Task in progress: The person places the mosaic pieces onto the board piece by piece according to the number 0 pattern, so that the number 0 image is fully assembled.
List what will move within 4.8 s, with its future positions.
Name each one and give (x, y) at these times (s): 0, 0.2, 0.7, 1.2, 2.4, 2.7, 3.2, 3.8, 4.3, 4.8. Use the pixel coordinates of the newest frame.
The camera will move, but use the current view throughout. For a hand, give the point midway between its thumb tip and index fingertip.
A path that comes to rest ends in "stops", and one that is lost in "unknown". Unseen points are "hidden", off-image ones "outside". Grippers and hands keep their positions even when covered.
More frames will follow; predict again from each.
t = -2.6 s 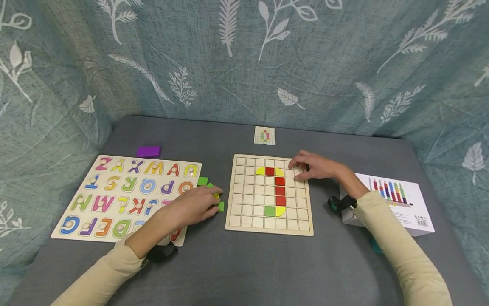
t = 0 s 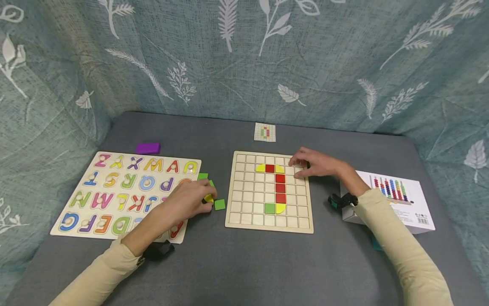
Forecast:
yellow quarter-circle mosaic piece: (209, 198) (209, 197) (216, 198) (245, 206) hidden hidden hidden hidden hidden hidden
left hand: (206, 201) (206, 200) (212, 200) (238, 207) (249, 212) stops

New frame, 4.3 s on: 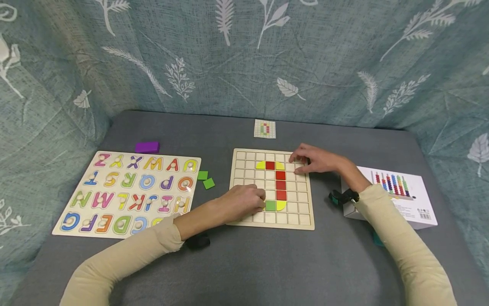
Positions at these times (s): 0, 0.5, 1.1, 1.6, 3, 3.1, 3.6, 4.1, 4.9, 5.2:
green square mosaic tile: (202, 175) (202, 175) (203, 174) (203, 174) (206, 171) (206, 171) (206, 170) (209, 172) (242, 178) (253, 178)
left hand: (252, 208) (252, 207) (209, 181) (202, 175) (202, 170) (202, 169) (203, 172) (207, 175) (238, 181) (248, 182)

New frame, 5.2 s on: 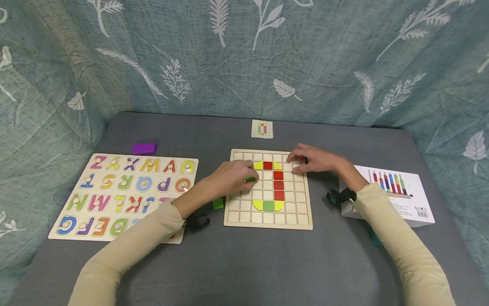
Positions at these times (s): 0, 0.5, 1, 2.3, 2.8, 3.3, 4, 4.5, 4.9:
left hand: (245, 183) (251, 178) (251, 177) (216, 198) (201, 204) (199, 196) (204, 188) stops

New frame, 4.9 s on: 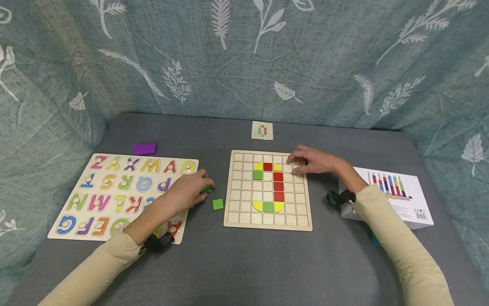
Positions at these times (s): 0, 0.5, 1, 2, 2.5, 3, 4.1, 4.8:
green square mosaic tile: (207, 189) (207, 190) (207, 190) (207, 191) (206, 191) (207, 191) (239, 186) (259, 186)
left hand: (204, 190) (204, 191) (203, 192) (203, 192) (203, 191) (204, 191) (232, 189) (252, 188)

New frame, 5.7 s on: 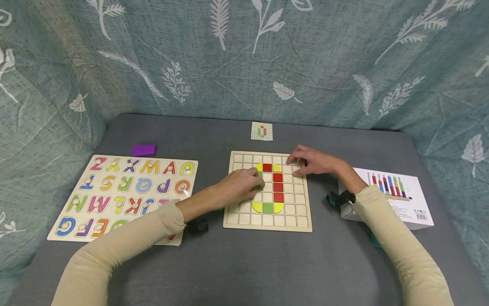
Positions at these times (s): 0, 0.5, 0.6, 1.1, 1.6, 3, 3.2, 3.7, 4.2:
left hand: (251, 189) (246, 193) (243, 193) (208, 205) (206, 209) (208, 207) (208, 206) (211, 202) (210, 202)

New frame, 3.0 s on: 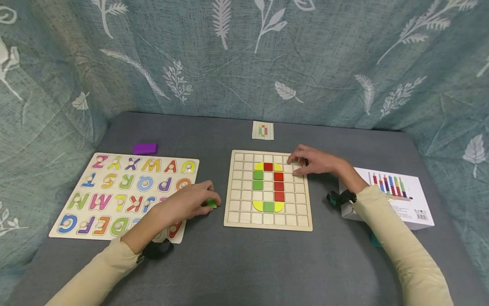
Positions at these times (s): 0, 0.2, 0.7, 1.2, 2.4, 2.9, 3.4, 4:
green square mosaic tile: (212, 204) (211, 203) (215, 199) (212, 199) (256, 196) (258, 197) hidden hidden
left hand: (209, 206) (208, 205) (212, 201) (211, 201) (249, 197) stops

